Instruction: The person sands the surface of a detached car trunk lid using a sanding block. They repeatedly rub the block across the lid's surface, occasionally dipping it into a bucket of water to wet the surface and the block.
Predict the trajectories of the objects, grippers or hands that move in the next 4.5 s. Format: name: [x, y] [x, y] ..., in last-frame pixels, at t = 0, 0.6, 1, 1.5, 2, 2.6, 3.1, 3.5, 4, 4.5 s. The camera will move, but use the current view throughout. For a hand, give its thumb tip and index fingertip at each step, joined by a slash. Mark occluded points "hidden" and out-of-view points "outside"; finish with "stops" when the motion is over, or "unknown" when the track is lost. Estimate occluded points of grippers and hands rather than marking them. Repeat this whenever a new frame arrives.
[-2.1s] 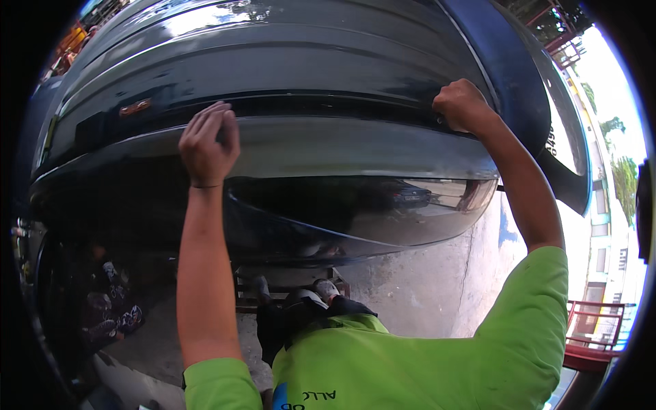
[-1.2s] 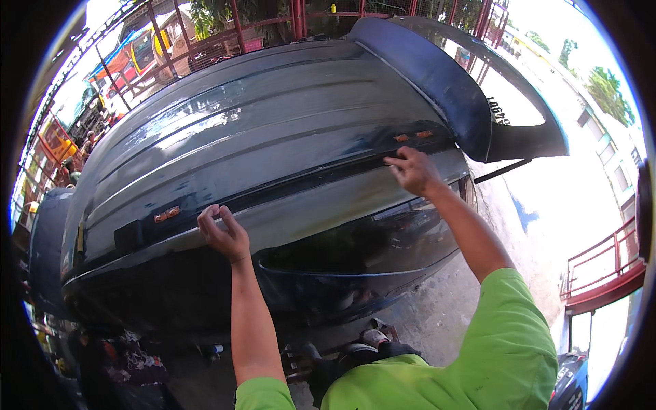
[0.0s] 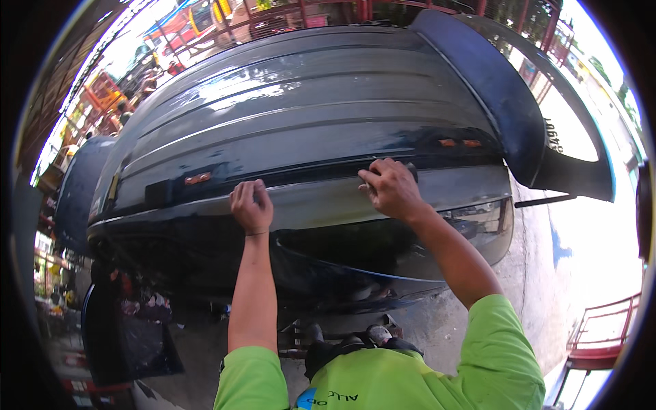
black sanding block with sandpaper: [402, 172] [492, 165] [509, 170] [513, 172] [511, 165] [515, 168] [514, 167] [372, 178] [419, 177] [489, 166]
right hand: [376, 176]/[377, 172] [489, 166]/[487, 166] [494, 167]/[493, 167] [500, 169]/[498, 169] [501, 164]/[501, 164] [500, 165]/[499, 164] [501, 165]/[499, 161] [353, 191]/[353, 184] [391, 174]/[397, 176] [474, 161]/[477, 167]

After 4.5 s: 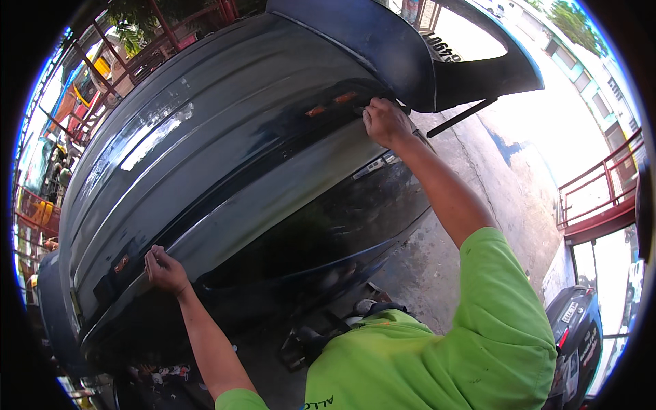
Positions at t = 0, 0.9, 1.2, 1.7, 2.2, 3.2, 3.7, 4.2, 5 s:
black sanding block with sandpaper: [377, 111] [236, 201] [259, 184] [366, 112] [377, 99] [339, 316] [350, 334] [357, 345] [295, 79]
left hand: [154, 248]/[158, 249] [139, 269]/[144, 267] [137, 270]/[142, 268] [136, 272]/[141, 272] [136, 273]/[142, 271] [137, 250]/[129, 246] unknown
right hand: [357, 114]/[364, 118] [211, 223]/[218, 219] [235, 208]/[238, 203] [365, 116]/[370, 116] [376, 94]/[383, 100] [329, 313]/[326, 309] [379, 331]/[381, 326] [356, 336]/[351, 336] [290, 84]/[287, 66]

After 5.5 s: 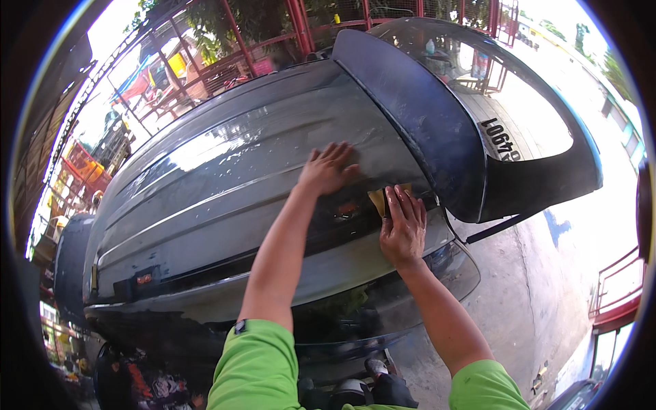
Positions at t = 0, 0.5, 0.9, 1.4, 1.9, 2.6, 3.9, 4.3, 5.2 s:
black sanding block with sandpaper: [390, 202] [385, 208] [391, 212] [396, 219] [398, 215] [393, 215] [415, 220] [428, 211] [311, 175]
left hand: [354, 168]/[345, 147] [305, 186]/[292, 163] [363, 131]/[357, 115] [189, 177]/[176, 175] [365, 132]/[338, 119] [189, 224]/[180, 211] [249, 226]/[247, 194] [336, 191]/[332, 162] [197, 214]/[189, 200]
right hand: [387, 219]/[388, 187] [383, 227]/[383, 197] [395, 231]/[390, 203] [395, 231]/[396, 207] [397, 229]/[398, 206] [395, 226]/[391, 204] [414, 228]/[416, 210] [416, 203]/[417, 186] [301, 186]/[301, 170]

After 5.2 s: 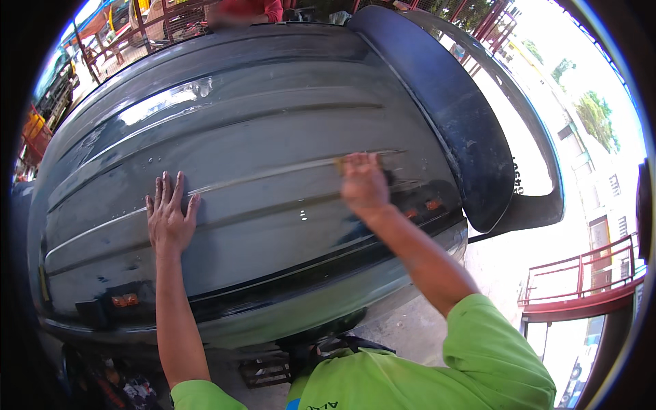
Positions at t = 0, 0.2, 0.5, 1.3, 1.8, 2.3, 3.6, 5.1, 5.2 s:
black sanding block with sandpaper: [359, 166] [296, 177] [380, 155] [353, 171] [386, 171] [413, 145] [407, 148] [417, 148] [412, 150]
left hand: [193, 197]/[176, 174] [194, 198]/[177, 174] [196, 198]/[183, 173] [347, 180]/[335, 165] [388, 184]/[380, 153] [299, 165]/[280, 140] unknown
right hand: [346, 176]/[345, 157] [304, 183]/[300, 165] [368, 158]/[370, 157] [367, 156]/[359, 153] [400, 161]/[392, 155] [409, 146]/[407, 139] [403, 150]/[396, 147] [413, 151]/[413, 148] [408, 150]/[408, 147]

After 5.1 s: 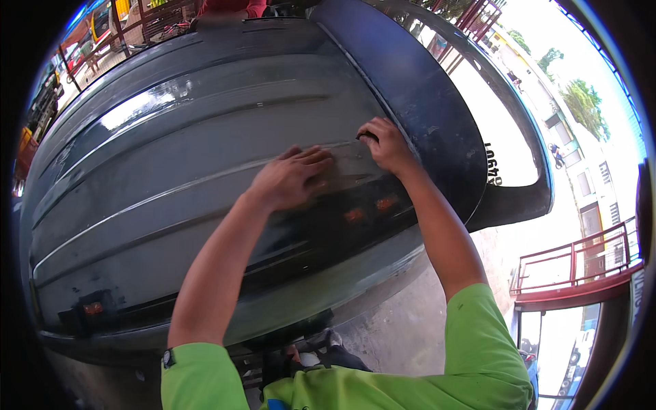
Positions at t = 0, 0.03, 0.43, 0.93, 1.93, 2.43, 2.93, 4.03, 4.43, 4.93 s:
black sanding block with sandpaper: [370, 136] [365, 139] [356, 136] [350, 137] [372, 167] [366, 166] [365, 164] [424, 143] [405, 119] [336, 97]
left hand: [326, 184]/[326, 152] [306, 187]/[306, 154] [250, 190]/[241, 159] [250, 191]/[242, 159] [242, 195]/[239, 159] [240, 189]/[234, 155] [239, 185]/[228, 154] [255, 181]/[237, 152] [402, 178]/[405, 152] [185, 147]/[184, 119]
right hand: [365, 141]/[366, 137] [360, 140]/[360, 136] [347, 139]/[343, 137] [348, 139]/[341, 136] [373, 170]/[369, 164] [365, 170]/[361, 168] [367, 168]/[360, 168] [416, 136]/[419, 135] [396, 114]/[398, 108] [332, 100]/[332, 97]

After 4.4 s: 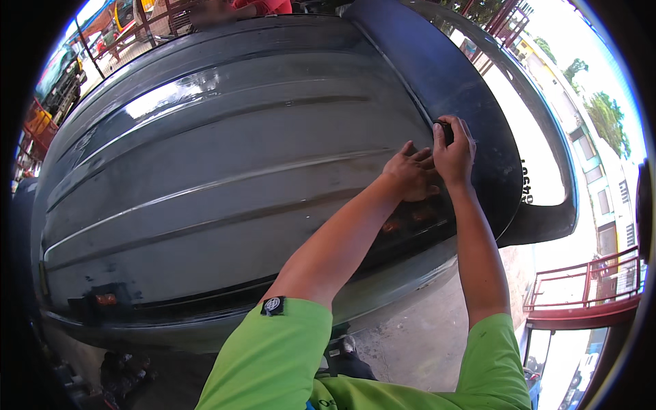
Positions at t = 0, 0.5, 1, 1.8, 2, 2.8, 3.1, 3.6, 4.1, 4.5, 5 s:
black sanding block with sandpaper: [445, 132] [374, 103] [365, 98] [385, 98] [377, 99] [377, 100] [382, 100] [361, 63] [367, 105] [347, 103] [358, 104]
left hand: [437, 192]/[440, 166] [214, 144]/[215, 114] [217, 146]/[216, 114] unknown
right hand: [436, 127]/[439, 120] [370, 105]/[370, 103] [367, 104]/[364, 102] [374, 101]/[370, 97] [373, 103]/[367, 100] [375, 103]/[372, 100] [377, 102]/[375, 101] [349, 71]/[347, 65] [359, 106]/[354, 99] [342, 107]/[330, 101] [339, 108]/[332, 108]

